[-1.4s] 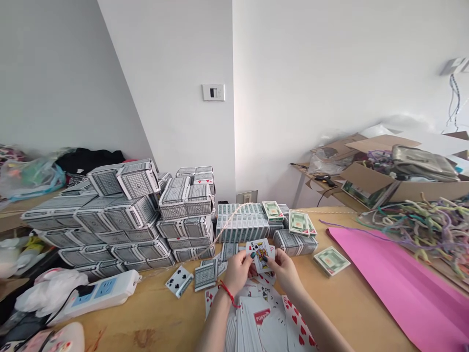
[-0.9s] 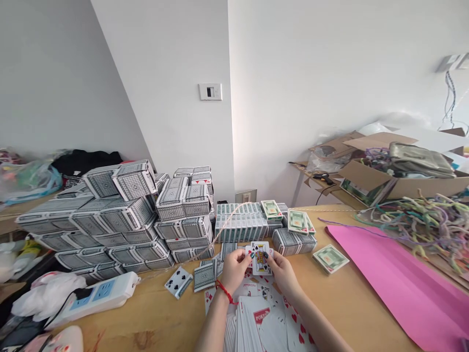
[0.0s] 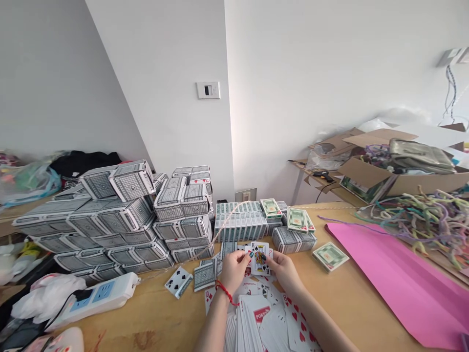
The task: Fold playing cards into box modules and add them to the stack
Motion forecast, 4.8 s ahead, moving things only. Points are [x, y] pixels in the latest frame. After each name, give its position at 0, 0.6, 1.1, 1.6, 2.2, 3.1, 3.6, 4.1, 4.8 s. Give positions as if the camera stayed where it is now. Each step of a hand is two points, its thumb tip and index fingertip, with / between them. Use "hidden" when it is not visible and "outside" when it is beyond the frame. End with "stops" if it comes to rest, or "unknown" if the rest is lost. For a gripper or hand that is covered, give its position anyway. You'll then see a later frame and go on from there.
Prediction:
left hand: [251, 255]/[250, 268] [248, 255]/[251, 254] [255, 256]/[258, 257] [255, 256]/[258, 263] [254, 252]/[256, 261] [254, 256]/[251, 273] stops
right hand: [264, 256]/[261, 259] [266, 256]/[261, 259] [265, 256]/[262, 258] [265, 257]/[264, 260] [266, 259]/[265, 258] [268, 256]/[266, 255] [265, 260]/[267, 262] [265, 260]/[265, 261] [260, 266]/[261, 263]

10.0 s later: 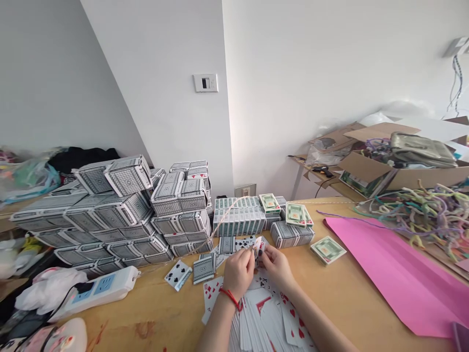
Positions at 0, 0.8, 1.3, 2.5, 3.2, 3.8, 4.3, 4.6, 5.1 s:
pair of playing cards (black king and red number card): [259, 248] [259, 256] [252, 252] [251, 251] [251, 254] [253, 257] [255, 259] stops
left hand: [252, 255]/[256, 263] [251, 254]/[248, 267] [259, 254]/[255, 247] [242, 243]/[247, 240] [242, 248]/[245, 237] [246, 249]/[248, 239] [249, 249]/[252, 250] stops
right hand: [260, 251]/[259, 258] [261, 259]/[264, 260] [255, 260]/[262, 262] [256, 253]/[257, 249] [255, 257]/[257, 238] [261, 249]/[254, 246] [263, 250]/[256, 248] [263, 250]/[258, 245] [262, 253]/[262, 252]

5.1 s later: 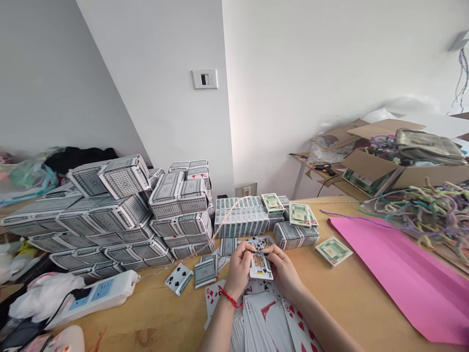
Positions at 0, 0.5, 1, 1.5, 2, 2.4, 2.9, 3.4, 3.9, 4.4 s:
pair of playing cards (black king and red number card): [261, 264] [259, 267] [255, 268] [254, 265] [253, 256] [255, 259] [258, 260] [256, 270] [257, 259] [260, 260]
left hand: [251, 255]/[253, 255] [250, 255]/[254, 257] [259, 258]/[260, 255] [257, 252]/[255, 259] [256, 249]/[253, 247] [259, 255]/[256, 255] [253, 256]/[255, 258] [252, 259]/[258, 255] [252, 251]/[257, 249] [253, 254]/[261, 247]
right hand: [266, 255]/[266, 255] [264, 253]/[263, 262] [261, 256]/[260, 267] [260, 261]/[264, 274] [263, 253]/[262, 266] [264, 252]/[260, 253] [264, 252]/[260, 248] [261, 259]/[262, 265] [267, 250]/[268, 257] [267, 252]/[267, 252]

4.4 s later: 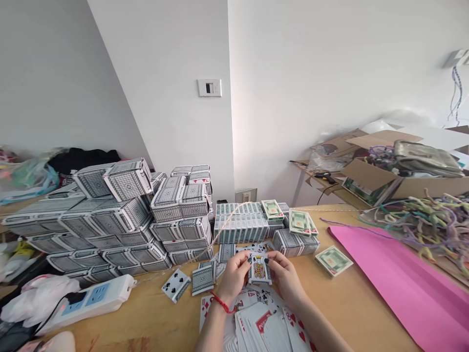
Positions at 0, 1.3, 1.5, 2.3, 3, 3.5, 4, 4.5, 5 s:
pair of playing cards (black king and red number card): [259, 268] [255, 276] [254, 267] [249, 264] [257, 263] [263, 264] [263, 266] [265, 269] [259, 257]
left hand: [253, 261]/[260, 255] [249, 264]/[254, 268] [250, 262]/[254, 253] [243, 250]/[243, 255] [251, 258]/[258, 252] [252, 261]/[259, 253] [255, 260]/[256, 261] [261, 263]/[260, 263] [245, 254]/[244, 250]
right hand: [267, 260]/[267, 260] [263, 264]/[265, 274] [263, 261]/[262, 269] [255, 268]/[258, 269] [265, 261]/[259, 265] [266, 257]/[259, 257] [267, 256]/[258, 260] [265, 259]/[254, 271] [270, 254]/[256, 257]

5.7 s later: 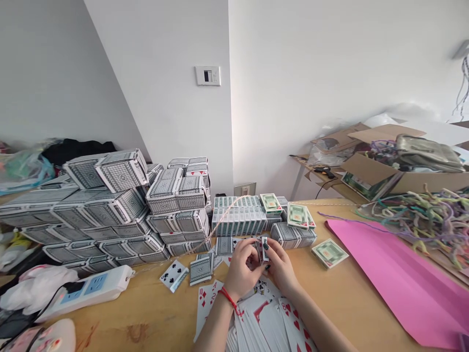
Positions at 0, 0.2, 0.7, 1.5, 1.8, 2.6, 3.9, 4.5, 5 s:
pair of playing cards (black king and red number card): [260, 250] [257, 250] [257, 251] [260, 256] [261, 256] [265, 263] [260, 259] [259, 252] [259, 252]
left hand: [262, 264]/[259, 263] [257, 263]/[254, 238] [252, 264]/[260, 242] [259, 267]/[262, 243] [260, 269]/[265, 245] [267, 273]/[270, 248] [253, 252]/[259, 250] [257, 260]/[257, 247] [261, 265]/[258, 244]
right hand: [267, 247]/[262, 242] [266, 248]/[263, 240] [262, 249]/[262, 242] [263, 256]/[261, 246] [262, 259]/[259, 249] [265, 255]/[262, 252] [256, 271]/[260, 243] [262, 254]/[264, 236] [268, 249]/[263, 237]

